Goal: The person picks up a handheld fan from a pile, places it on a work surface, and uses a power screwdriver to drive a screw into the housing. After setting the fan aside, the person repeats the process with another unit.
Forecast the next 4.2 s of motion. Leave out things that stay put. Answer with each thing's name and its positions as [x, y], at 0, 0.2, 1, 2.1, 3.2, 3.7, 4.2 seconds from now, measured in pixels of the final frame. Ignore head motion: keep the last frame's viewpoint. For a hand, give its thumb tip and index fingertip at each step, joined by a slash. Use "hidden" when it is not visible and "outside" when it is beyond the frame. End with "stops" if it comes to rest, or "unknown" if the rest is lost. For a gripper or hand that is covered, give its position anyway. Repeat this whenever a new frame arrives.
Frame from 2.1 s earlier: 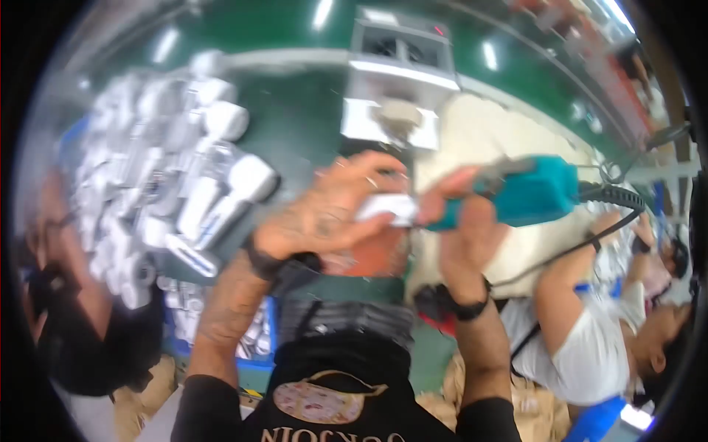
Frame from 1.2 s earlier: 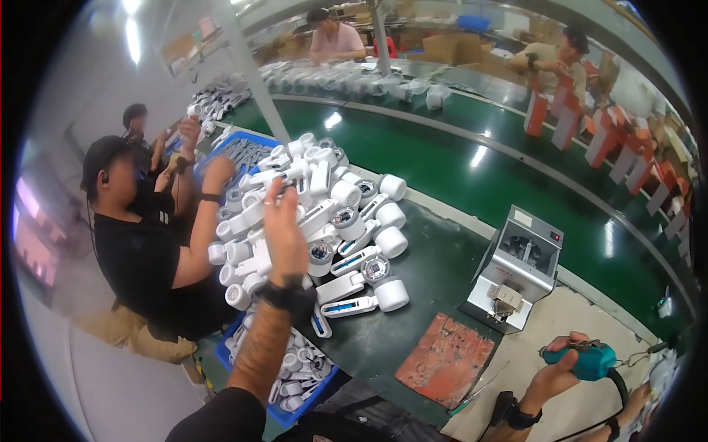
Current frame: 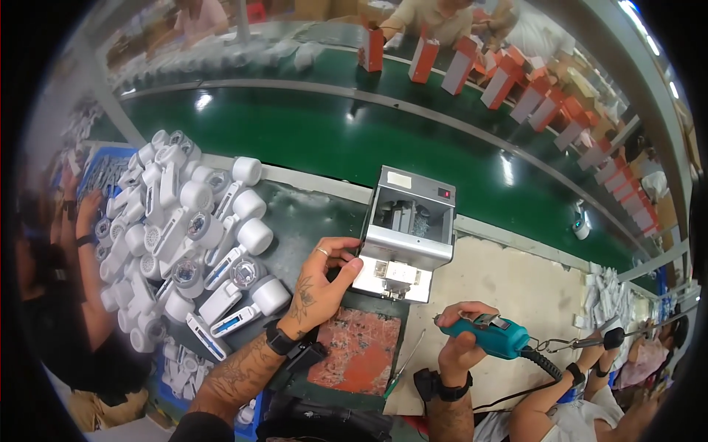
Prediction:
teal power screwdriver: [490, 335] [487, 333] [489, 328] [471, 328] [495, 334] [480, 337] [491, 355]
left hand: [357, 264]/[356, 246] [357, 264]/[356, 244] [366, 260]/[361, 246] [371, 266]/[363, 251] [370, 266]/[360, 249] [361, 266]/[351, 252] [403, 280]/[400, 270]
right hand: [468, 340]/[466, 306] [467, 341]/[467, 305] [473, 329]/[474, 299] [481, 338]/[484, 308] [481, 337]/[481, 303] [459, 345]/[463, 308] [469, 355]/[470, 325]

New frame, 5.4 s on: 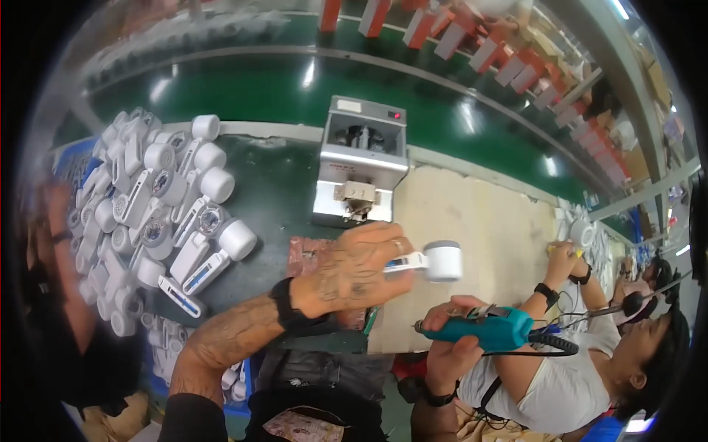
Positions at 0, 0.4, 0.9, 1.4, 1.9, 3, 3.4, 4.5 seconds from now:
teal power screwdriver: [482, 329] [476, 259] [425, 173] [445, 242] [439, 241] [447, 258] [435, 264] [510, 253]
white handheld fan: [423, 262] [375, 283] [376, 272] [371, 275] [369, 275] [372, 272] [367, 270] [173, 173]
left hand: [412, 275]/[407, 260] [361, 285]/[359, 267] [364, 287]/[364, 260] [364, 285]/[363, 259] [363, 285]/[361, 261] [360, 281]/[362, 259] [360, 280]/[362, 257] [164, 215]/[161, 194]
right hand: [476, 342]/[457, 297] [486, 273]/[441, 235] [393, 173]/[384, 168] [429, 257]/[414, 221] [420, 249]/[406, 232] [434, 269]/[412, 234] [424, 278]/[407, 247] [519, 250]/[500, 227]

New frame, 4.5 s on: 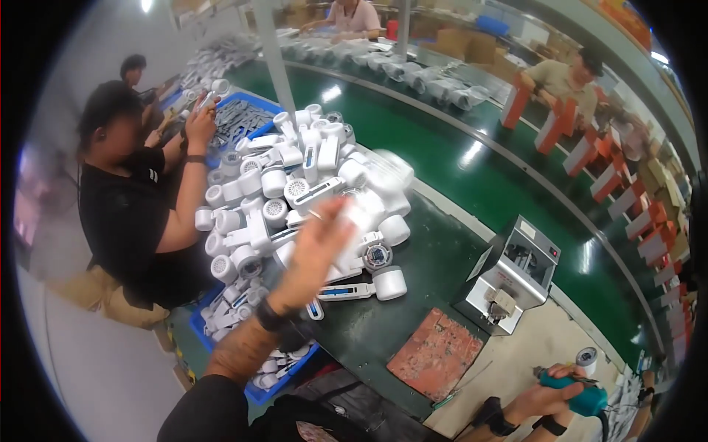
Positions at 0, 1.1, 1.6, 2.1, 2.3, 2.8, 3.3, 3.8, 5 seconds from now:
teal power screwdriver: [573, 390] outside [531, 428] [568, 353] [559, 303] [558, 345] [545, 355] [547, 345] [537, 371]
white handheld fan: [585, 362] [555, 370] [518, 376] [473, 361] [474, 356] stops
left hand: [351, 229]/[351, 208] [548, 389]/[542, 370] [500, 380]/[501, 365] [467, 364]/[472, 353] [467, 363]/[473, 351] [465, 356]/[475, 347] stops
right hand: [581, 389]/[577, 367] outside/[519, 419] [520, 429]/[522, 404] [570, 363]/[551, 325] [556, 302]/[542, 284] [550, 346]/[535, 320] [538, 359]/[525, 337] [543, 345]/[530, 327] [528, 377]/[518, 352]

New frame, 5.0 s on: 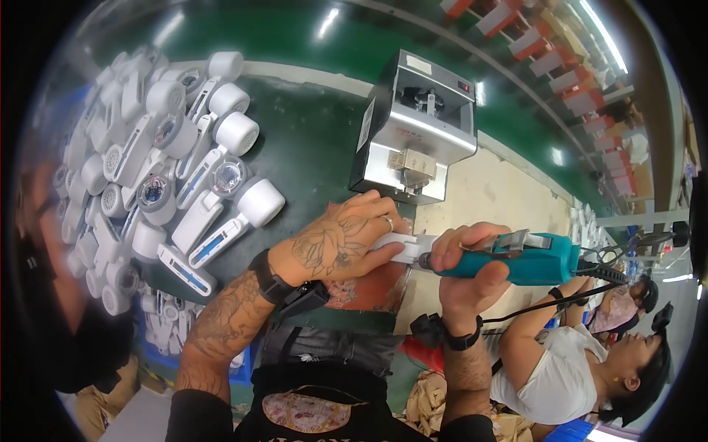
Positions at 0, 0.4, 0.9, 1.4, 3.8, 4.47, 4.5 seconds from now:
teal power screwdriver: [509, 259] [497, 264] [573, 255] [544, 238] [515, 336] [548, 294] [553, 289]
white handheld fan: [407, 249] [403, 248] [393, 280] [416, 287] hidden hidden hidden
white handheld fan: hidden hidden hidden hidden [504, 211] [418, 260] [418, 260]
left hand: [396, 248]/[397, 233] [393, 247]/[400, 231] [390, 267]/[396, 243] [416, 289]/[407, 272] [515, 231]/[496, 212] [402, 262]/[400, 246] [401, 262]/[400, 246]
right hand: [504, 278]/[468, 232] [479, 274]/[456, 247] [592, 262]/[575, 225] [541, 235]/[530, 206] [507, 341]/[504, 305] [557, 309]/[517, 270] [560, 302]/[519, 261]

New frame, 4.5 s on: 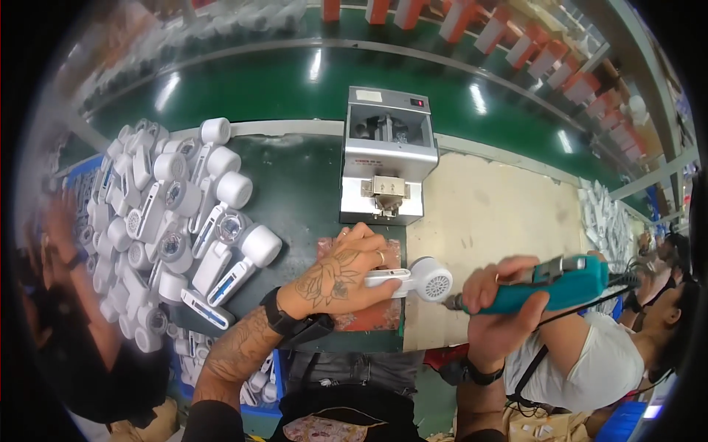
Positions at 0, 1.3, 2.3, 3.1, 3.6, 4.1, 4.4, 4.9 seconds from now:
teal power screwdriver: [540, 287] [470, 239] [446, 165] [470, 272] [471, 265] [544, 223] [513, 236] [507, 238]
white handheld fan: [409, 281] [397, 277] [396, 274] [396, 273] [389, 282] [267, 232] [83, 218] hidden
left hand: [393, 284]/[391, 269] [391, 286]/[387, 262] [386, 281]/[387, 261] [383, 280]/[390, 261] [383, 288]/[394, 265] [244, 261]/[246, 233] [81, 231]/[87, 219] outside/[400, 344]
right hand: [548, 300]/[500, 265] [453, 251]/[432, 228] [419, 156]/[409, 164] [456, 283]/[436, 255] [458, 275]/[438, 256] [544, 210]/[524, 194] [505, 234]/[491, 210] [493, 244]/[485, 216]

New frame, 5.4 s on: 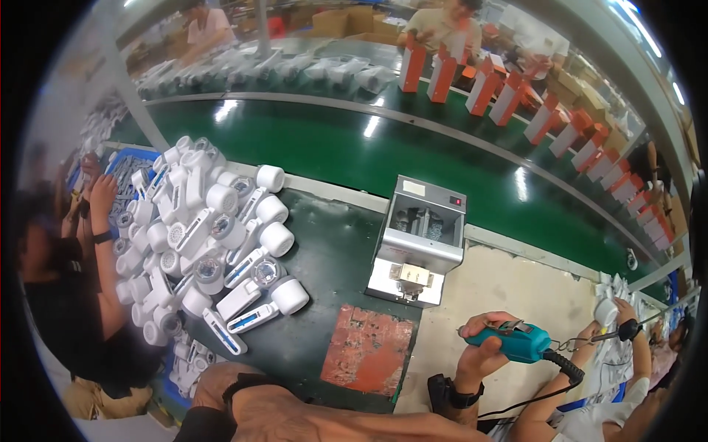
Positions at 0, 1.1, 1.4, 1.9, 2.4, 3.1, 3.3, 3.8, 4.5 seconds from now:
teal power screwdriver: [509, 340] [505, 342] [501, 342] [501, 341] [498, 341] stops
left hand: outside/[456, 417] [385, 277]/[373, 254] stops
right hand: [493, 345]/[494, 316] [485, 347]/[484, 318] [484, 345]/[483, 318] [481, 346]/[481, 317] [476, 346]/[478, 316] stops

